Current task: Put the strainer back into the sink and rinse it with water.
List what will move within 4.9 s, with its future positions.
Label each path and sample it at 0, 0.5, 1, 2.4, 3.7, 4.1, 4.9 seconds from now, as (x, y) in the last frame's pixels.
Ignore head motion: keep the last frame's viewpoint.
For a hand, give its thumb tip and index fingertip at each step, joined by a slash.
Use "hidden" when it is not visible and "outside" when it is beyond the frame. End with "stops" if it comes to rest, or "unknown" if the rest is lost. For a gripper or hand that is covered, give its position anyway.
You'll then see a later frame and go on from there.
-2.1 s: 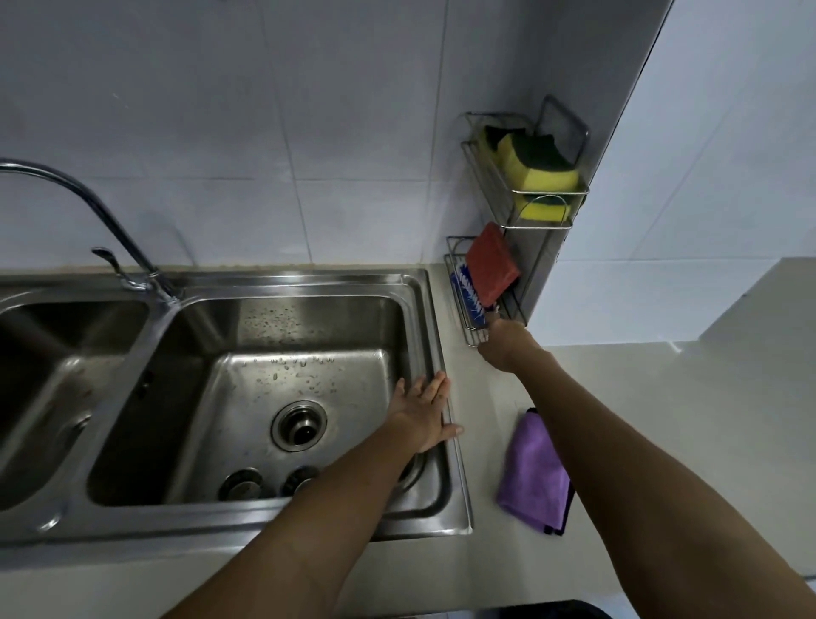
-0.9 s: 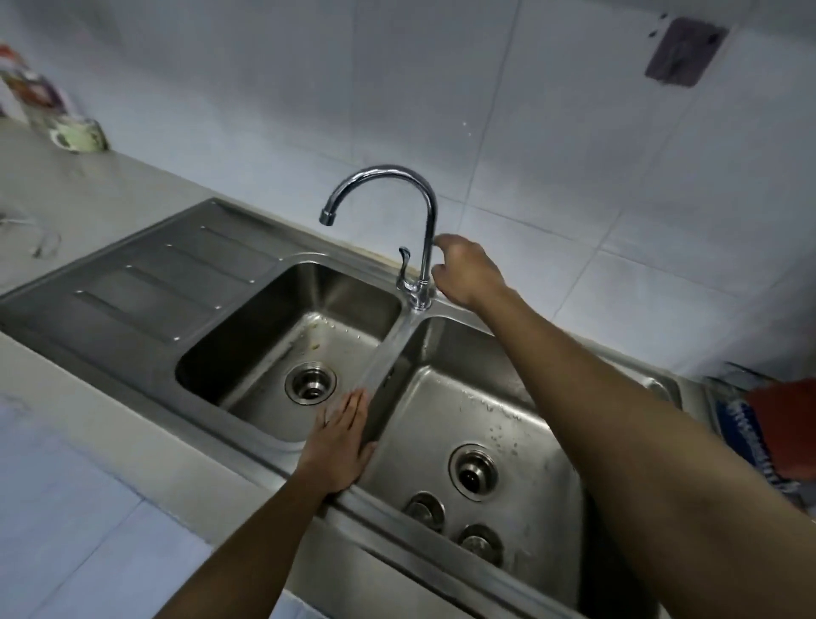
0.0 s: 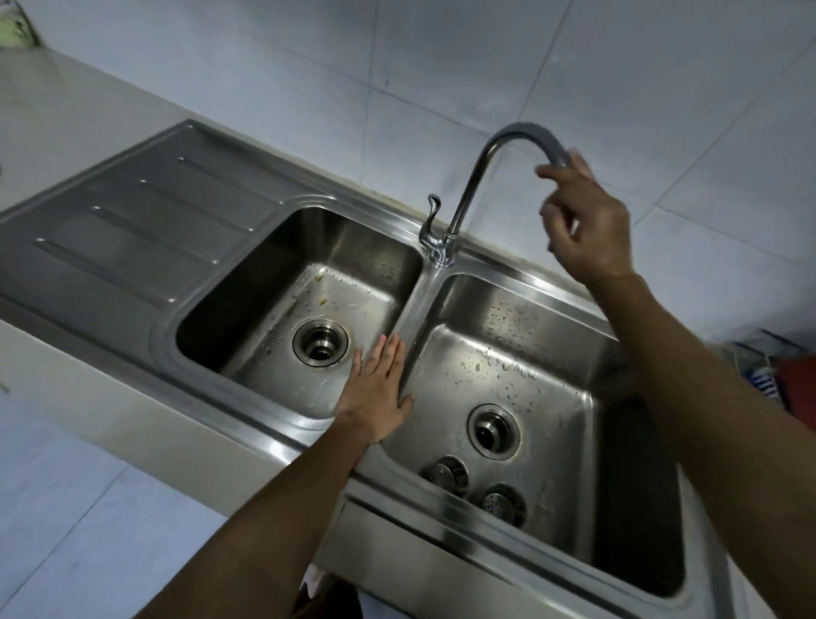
round metal sink strainer: (446, 476) (446, 476) (446, 476) (555, 287) (570, 281) (577, 269) (626, 268)
left hand: (416, 389)/(400, 335) (419, 387)/(402, 331) (417, 384)/(402, 332) (426, 379)/(407, 329) (542, 242)/(537, 256) (540, 236)/(547, 255) (560, 257)/(562, 251)
right hand: (549, 204)/(543, 213) (446, 253)/(445, 203) (412, 240)/(429, 199) (559, 287)/(563, 288) (622, 266)/(608, 266) (548, 266)/(565, 257) (613, 269)/(608, 253)

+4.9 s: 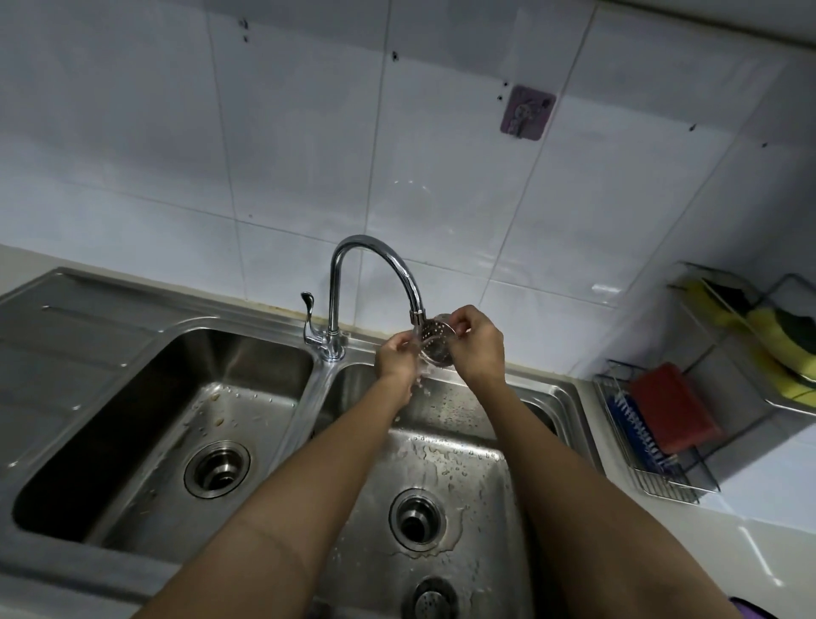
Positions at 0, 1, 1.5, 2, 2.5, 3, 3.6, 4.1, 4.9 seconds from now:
round metal sink strainer: (439, 341) (479, 510) outside (499, 611) stops
round metal sink strainer: (433, 600) (433, 600) (432, 596) (412, 390) (406, 353) (412, 348) (448, 342) (481, 441) (515, 568)
left hand: (414, 336)/(416, 330) (432, 531)/(425, 513) (426, 600)/(416, 595) (405, 392)/(404, 385) (389, 363)/(391, 363) (400, 344)/(391, 338) (426, 356)/(434, 323) (365, 454)/(363, 409) (307, 500)/(299, 445)
right hand: (456, 338)/(446, 327) (492, 500)/(489, 490) (515, 607)/(516, 596) (438, 384)/(438, 393) (409, 357)/(409, 346) (414, 338)/(413, 343) (462, 356)/(454, 318) (499, 435)/(504, 413) (514, 539)/(519, 538)

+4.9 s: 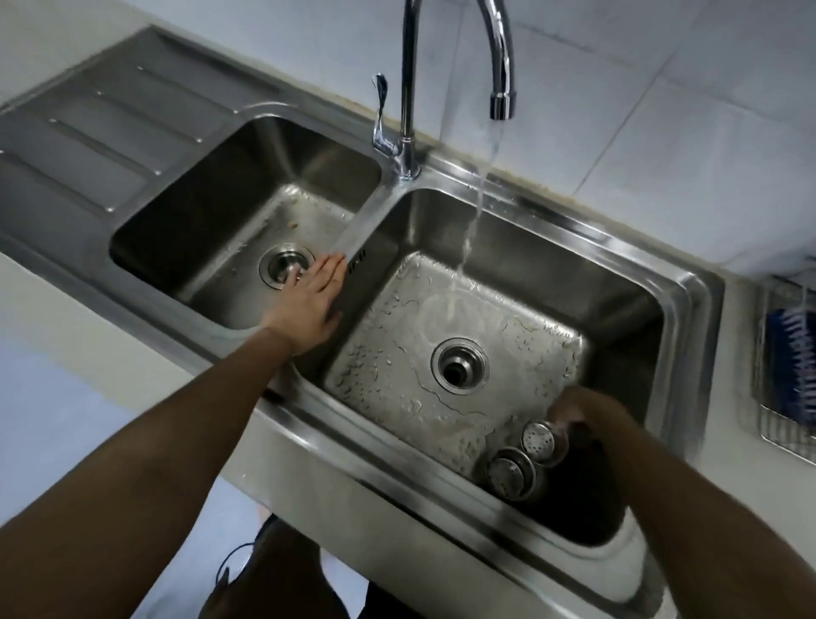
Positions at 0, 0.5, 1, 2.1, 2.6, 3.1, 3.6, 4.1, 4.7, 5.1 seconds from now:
curved chrome faucet spout: (412, 26) outside outside hidden hidden hidden hidden outside stops
left hand: (342, 312)/(343, 257) (192, 228)/(190, 189) (180, 184)/(167, 140) (196, 170)/(185, 128) (197, 169)/(189, 127) (196, 168)/(187, 126) (194, 167)/(188, 127) (192, 171)/(182, 131) (291, 294)/(306, 258) (285, 301)/(312, 268)
right hand: (553, 418)/(561, 419) (466, 55)/(414, 87) outside/(237, 4) (267, 214)/(295, 198) (244, 279)/(280, 262) (258, 270)/(292, 252) (311, 241)/(340, 228) (304, 184)/(315, 174) (320, 126)/(359, 80) (345, 248)/(362, 238)

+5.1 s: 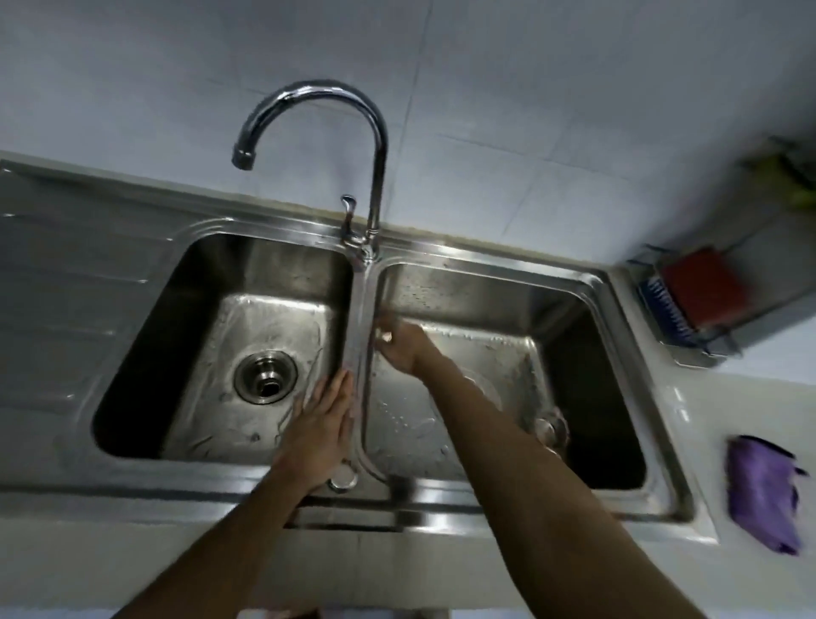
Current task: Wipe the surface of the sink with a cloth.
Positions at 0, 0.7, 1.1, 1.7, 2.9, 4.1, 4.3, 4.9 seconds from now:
purple cloth with black trim: (764, 491) (764, 491) (762, 467) (471, 493) (340, 302) (281, 309) (223, 317) (249, 448)
left hand: (353, 412)/(349, 370) (535, 491)/(525, 478) (540, 501)/(525, 484) (351, 522)/(319, 496) (141, 322)/(107, 290) (143, 316)/(111, 282) stops
right hand: (374, 341)/(376, 327) (690, 441)/(686, 426) (744, 482)/(760, 465) (475, 523)/(444, 488) (323, 329)/(338, 287) (264, 323)/(287, 303) (204, 334)/(225, 310) (267, 459)/(240, 457)

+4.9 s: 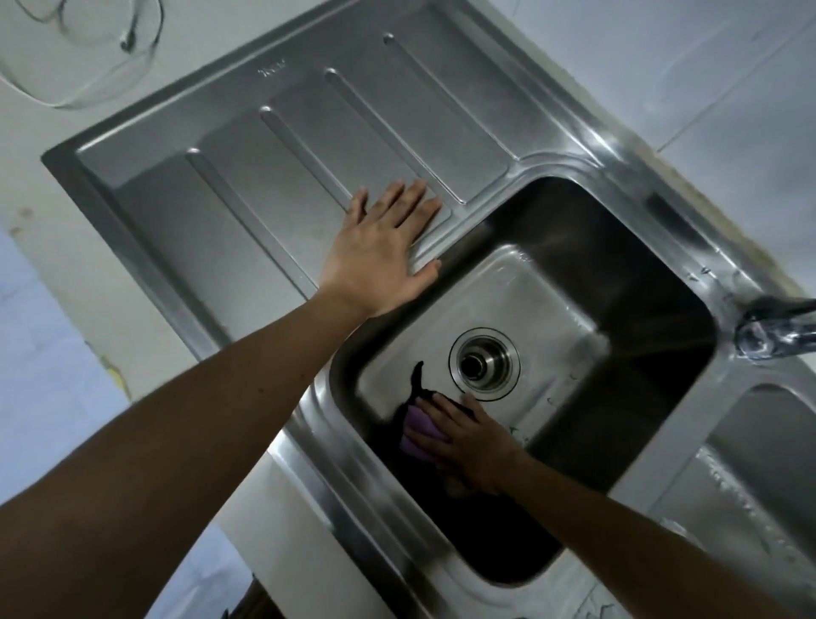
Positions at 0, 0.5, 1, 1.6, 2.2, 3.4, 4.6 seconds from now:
purple cloth with black trim: (423, 429) (442, 316) (557, 314) (406, 403) (525, 291) outside (671, 441)
left hand: (442, 257)/(436, 190) (440, 258)/(435, 192) (440, 259)/(434, 193) (441, 259)/(436, 192) (440, 258)/(434, 193) (697, 466)/(711, 421) (673, 482)/(718, 419)
right hand: (433, 461)/(410, 427) (425, 335)/(438, 301) (521, 329)/(559, 304) (402, 444)/(401, 390) (515, 316)/(530, 276) outside (658, 460)/(674, 426)

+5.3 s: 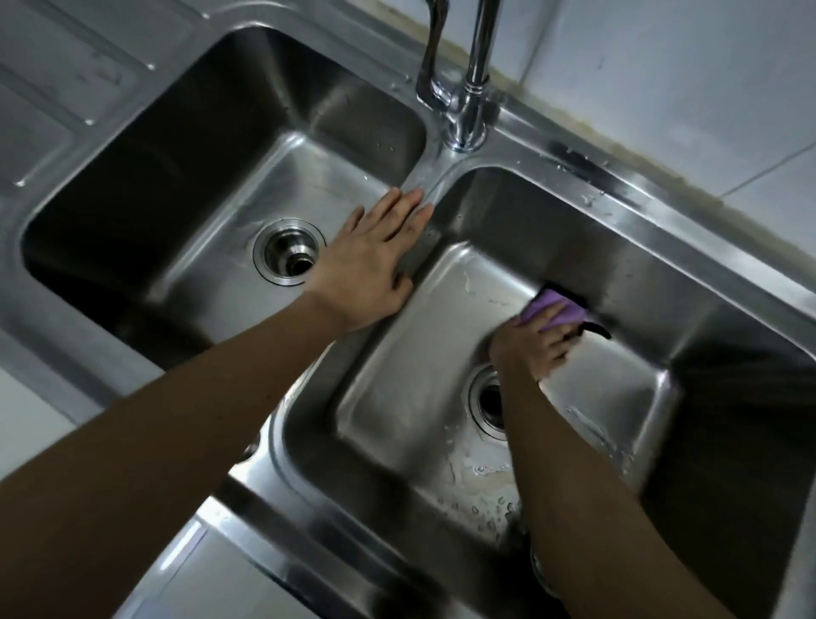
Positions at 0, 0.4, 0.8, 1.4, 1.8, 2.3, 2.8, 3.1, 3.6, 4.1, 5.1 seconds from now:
purple cloth with black trim: (555, 313) (412, 322) (585, 289) (583, 178) (615, 198) (614, 200) (754, 285) (800, 405) (482, 438) (377, 426) (630, 390)
right hand: (519, 316)/(559, 305) (393, 349)/(414, 308) (611, 297)/(624, 261) (566, 214)/(573, 173) (601, 240)/(606, 201) (597, 247)/(605, 198) (744, 349)/(751, 271) outside (488, 428)/(475, 416) (394, 467)/(375, 432) (586, 431)/(591, 398)

